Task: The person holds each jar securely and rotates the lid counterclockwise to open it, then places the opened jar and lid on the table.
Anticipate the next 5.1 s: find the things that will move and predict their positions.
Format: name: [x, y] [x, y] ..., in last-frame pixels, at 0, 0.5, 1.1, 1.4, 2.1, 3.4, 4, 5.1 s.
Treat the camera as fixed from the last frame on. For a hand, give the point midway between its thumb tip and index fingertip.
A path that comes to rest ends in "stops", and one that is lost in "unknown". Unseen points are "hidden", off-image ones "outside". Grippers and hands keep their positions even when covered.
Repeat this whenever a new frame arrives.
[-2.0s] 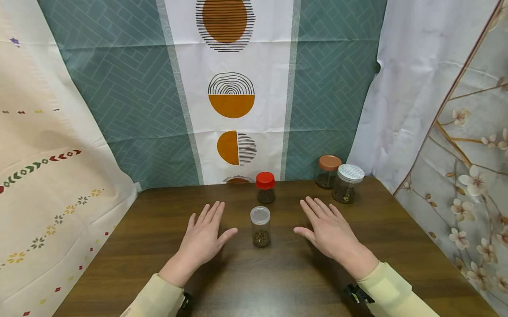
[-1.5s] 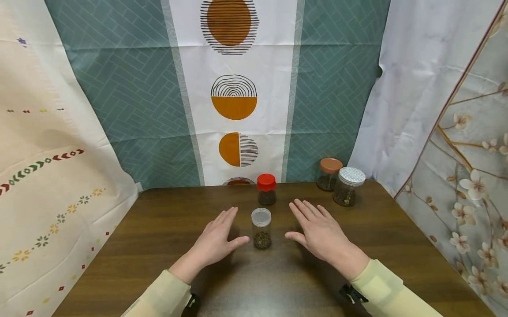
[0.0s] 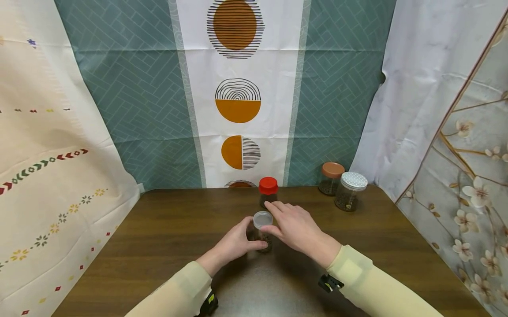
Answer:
translucent white lid: [263, 219] [261, 219] [261, 221] [263, 222] [271, 221] [273, 220] stops
right hand: [261, 217] [255, 219] [256, 221] [260, 224] [267, 224] stops

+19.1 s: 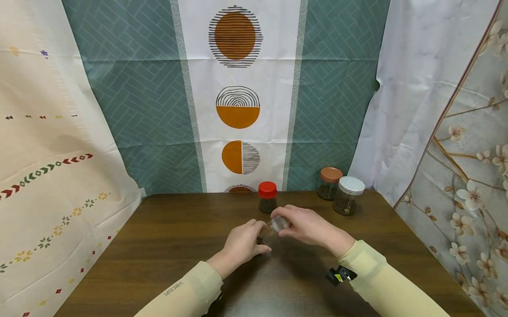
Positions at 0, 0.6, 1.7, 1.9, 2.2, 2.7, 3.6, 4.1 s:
small clear jar: [264, 233] [264, 233] [261, 230] [256, 227] [249, 225] [233, 220] [211, 215] [204, 209]
translucent white lid: [279, 224] [280, 225] [288, 216] [288, 216] [286, 218] [277, 221] [252, 220] [240, 216]
left hand: [266, 241] [266, 241] [259, 241] [255, 238] [248, 236] [232, 228] [211, 221] [206, 215]
right hand: [274, 227] [275, 229] [282, 218] [281, 218] [277, 220] [269, 223] [245, 222] [234, 219]

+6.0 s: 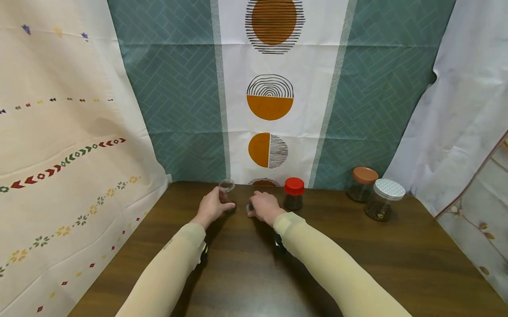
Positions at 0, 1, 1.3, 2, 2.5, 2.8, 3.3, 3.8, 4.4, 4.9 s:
left hand: [227, 201] [227, 201] [227, 198] [221, 189] [228, 185] [233, 184] [241, 185] [254, 190] [264, 196] [266, 199]
right hand: [247, 212] [247, 211] [246, 210] [249, 206] [265, 204] [273, 202] [284, 194] [287, 190] [286, 186] [283, 183]

